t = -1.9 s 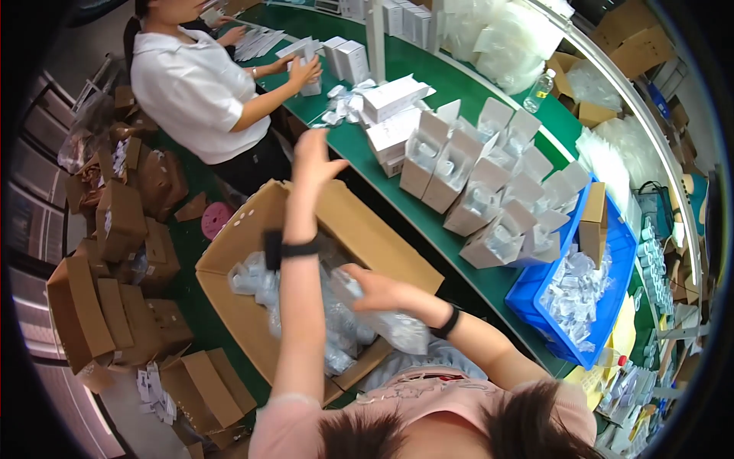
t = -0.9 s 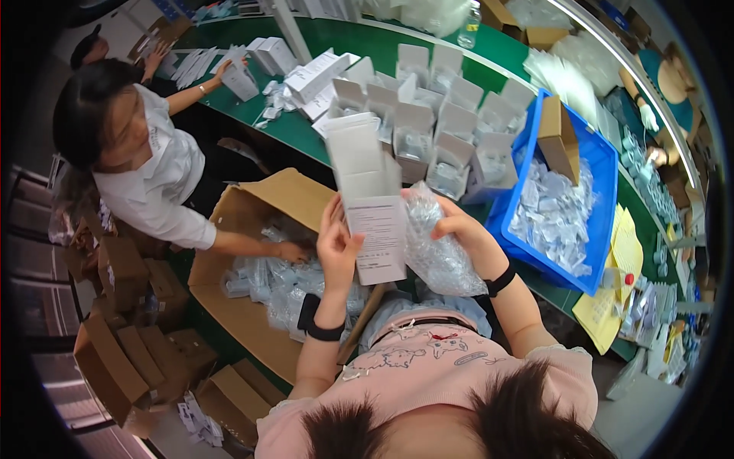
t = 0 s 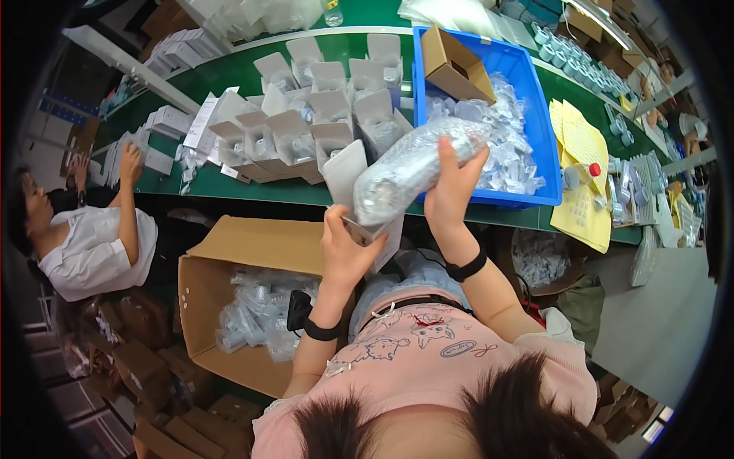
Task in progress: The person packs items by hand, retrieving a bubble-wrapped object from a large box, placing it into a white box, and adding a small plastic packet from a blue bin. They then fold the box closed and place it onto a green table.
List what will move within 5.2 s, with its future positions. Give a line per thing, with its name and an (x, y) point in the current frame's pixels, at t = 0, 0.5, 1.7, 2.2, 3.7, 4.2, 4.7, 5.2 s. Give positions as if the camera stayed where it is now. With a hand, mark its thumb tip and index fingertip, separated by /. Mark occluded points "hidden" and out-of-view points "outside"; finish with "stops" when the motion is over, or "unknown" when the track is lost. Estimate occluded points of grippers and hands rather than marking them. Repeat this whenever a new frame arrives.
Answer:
white product box: (367, 218) (370, 205) (370, 201) (371, 199) (381, 199) (382, 195) (382, 183) (381, 179)
bubble-wrapped item: (415, 170) (373, 210) (370, 210) (374, 207) (383, 198) (385, 195) (388, 186) hidden
small plastic packet: hidden hidden (371, 203) (376, 198) (381, 193) (383, 190) (390, 180) hidden
left hand: (384, 233)/(351, 206) (381, 231)/(346, 209) (358, 213)/(351, 200) (371, 214)/(336, 203) (384, 217)/(384, 203) (380, 208)/(376, 197) (391, 206)/(388, 188) (386, 205)/(384, 191)
right hand: (443, 140)/(459, 124) (442, 149)/(436, 137) (398, 214)/(389, 208) (399, 224)/(392, 213) (398, 221)/(382, 200) (408, 214)/(388, 197) (415, 208)/(409, 179) (397, 216)/(392, 186)

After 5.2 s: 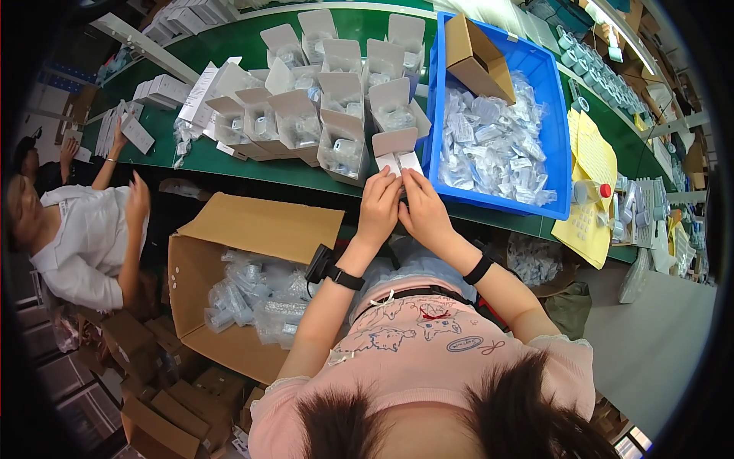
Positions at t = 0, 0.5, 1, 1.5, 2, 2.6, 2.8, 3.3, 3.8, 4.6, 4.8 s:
white product box: (397, 163) (401, 171) (402, 171) (403, 171) (404, 169) (402, 166) (401, 164) (404, 168) (401, 180) (400, 171) (401, 172)
left hand: (397, 191)/(397, 176) (389, 165)/(386, 150) (391, 174)/(391, 165) (394, 186)/(392, 168) (401, 186)/(403, 163) (386, 152)/(385, 148) (387, 151)/(387, 146) (390, 169)/(391, 162) (391, 199)/(396, 189) (402, 191)/(400, 166) (402, 190)/(400, 166)
right hand: (408, 203)/(406, 171) (411, 201)/(405, 174) (406, 214)/(394, 201) (414, 206)/(409, 196) (418, 187)/(417, 155) (394, 203)/(391, 173) (394, 205)/(395, 172) (398, 200)/(392, 171) (433, 182)/(419, 162) (418, 192)/(404, 164) (419, 188)/(410, 165)

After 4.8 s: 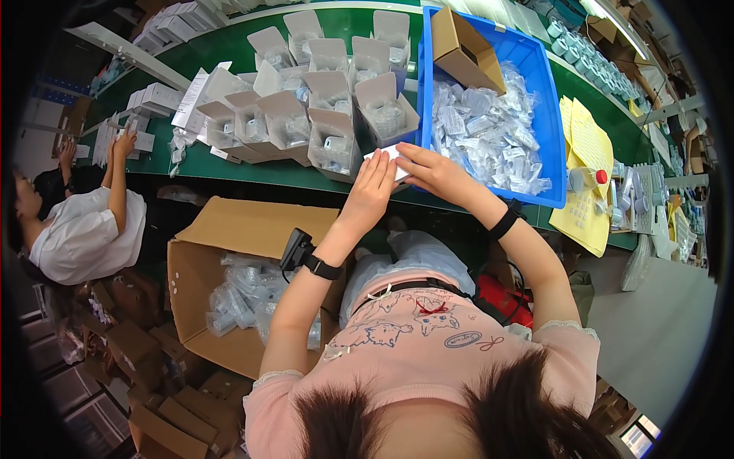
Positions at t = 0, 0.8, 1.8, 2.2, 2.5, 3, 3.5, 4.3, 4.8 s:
white product box: (391, 168) (394, 166) (389, 173) (394, 163) (397, 170) (398, 178) (385, 174) (383, 183) (383, 191)
left hand: (394, 185)/(390, 162) (387, 189)/(395, 165) (385, 198)/(385, 175) (397, 188)/(401, 167) (393, 200)/(404, 183) (394, 199)/(396, 176) (364, 203)/(336, 186) (355, 194)/(314, 176) (286, 283)/(274, 268)
right hand: (411, 182)/(400, 160) (429, 176)/(410, 162) (414, 195)/(408, 180) (427, 181)/(420, 169) (440, 197)/(431, 187) (413, 206)/(398, 166) (396, 196)/(378, 155) (389, 205)/(370, 168) (272, 283)/(255, 277)

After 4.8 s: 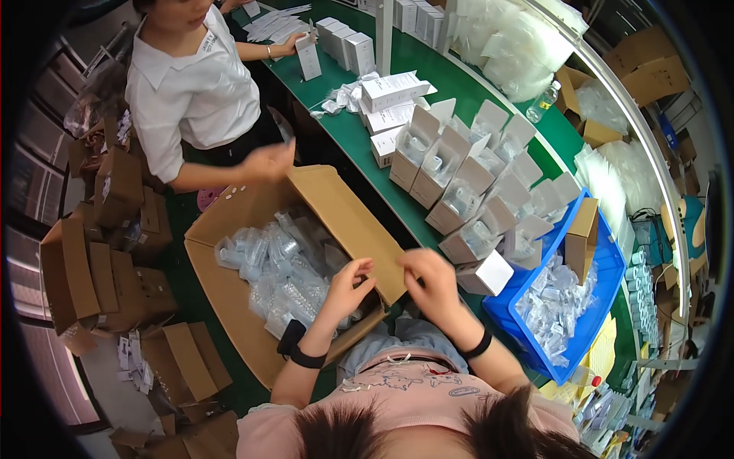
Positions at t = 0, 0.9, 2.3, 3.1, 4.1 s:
white product box: (393, 91) (380, 81) (259, 341) (266, 281) (514, 289)
bubble-wrapped item: hidden hidden (262, 243) (272, 228) (525, 278)
left hand: (377, 281)/(374, 262) (331, 310)/(332, 300) (261, 344)/(231, 344) (279, 288)/(243, 277) (516, 319)/(513, 278)
right hand: (406, 276)/(402, 260) (344, 84)/(349, 81) (246, 253)/(258, 248) (268, 204)/(282, 189) (538, 287)/(553, 281)

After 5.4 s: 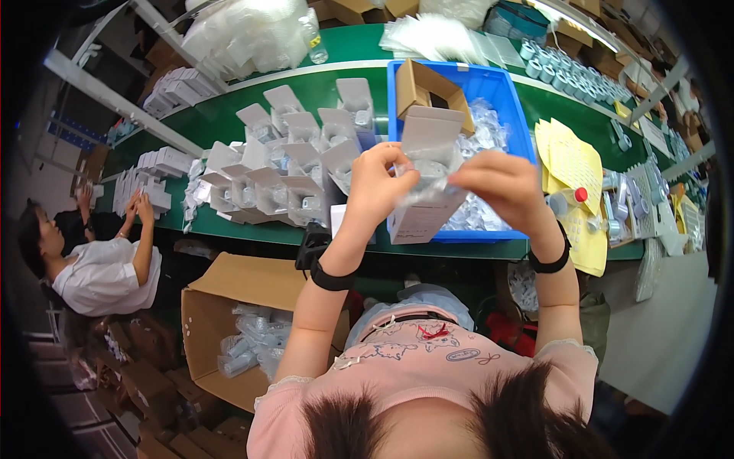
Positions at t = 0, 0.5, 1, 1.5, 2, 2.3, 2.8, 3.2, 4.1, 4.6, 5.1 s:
white product box: (341, 220) (341, 220) (341, 220) (341, 220) (341, 220) (339, 219) (336, 215) (341, 225) (271, 68) (290, 69) (281, 89)
white product box: (424, 189) (423, 200) (429, 199) (424, 198) (422, 201) (372, 243) (261, 261) (282, 248) (359, 242) (359, 234) (356, 230)
bubble-wrapped item: (427, 178) (434, 190) (435, 192) (421, 197) (422, 206) (374, 247) (265, 261) (280, 248) (358, 240) (356, 231) (353, 227)
small plastic packet: (427, 190) (433, 198) (439, 212) (429, 219) (426, 225) (380, 269) (262, 278) (278, 263) (359, 251) (357, 243) (355, 240)
left hand: (415, 178)/(408, 171) (420, 181)/(414, 181) (422, 201)/(402, 169) (427, 226)/(375, 147) (424, 259)/(369, 190) (384, 289)/(331, 222) (261, 292)/(247, 247) (276, 277)/(266, 223) (362, 259)/(344, 219) (363, 253)/(336, 214) (360, 250)/(329, 210)
right hand: (475, 182)/(464, 164) (449, 228)/(442, 211) (447, 243)/(445, 174) (430, 238)/(432, 169) (426, 245)/(430, 177) (393, 280)/(378, 218) (346, 234)/(331, 203) (350, 242)/(333, 200) (330, 60)/(324, 16) (308, 68)/(297, 46) (302, 76)/(295, 58)

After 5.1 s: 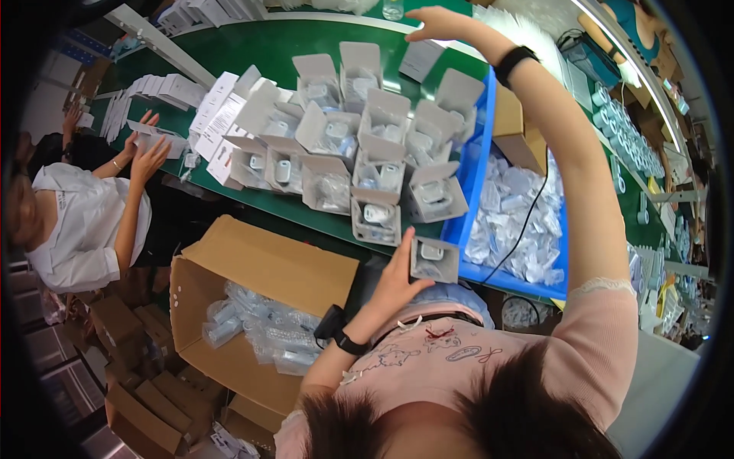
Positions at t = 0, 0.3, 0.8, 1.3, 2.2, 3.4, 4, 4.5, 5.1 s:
white product box: (434, 260) (425, 253) (431, 246) (432, 241) (426, 251) (429, 253) (428, 250) (430, 254) (431, 261)
left hand: (429, 280)/(409, 229) (423, 276)/(404, 233) (418, 253)/(412, 231) (420, 258)/(421, 240) (417, 275)/(430, 259) (420, 274)/(429, 255) (423, 270)/(430, 259) (414, 272)/(424, 264) (418, 280)/(423, 272)
right hand: (410, 44)/(403, 16) (478, 239)/(474, 221) (428, 279)/(429, 260) (431, 272)/(432, 256) (427, 281)/(430, 260) (437, 278)/(435, 258) (441, 275)/(438, 262) (443, 278)/(441, 266) (434, 281)/(438, 257)

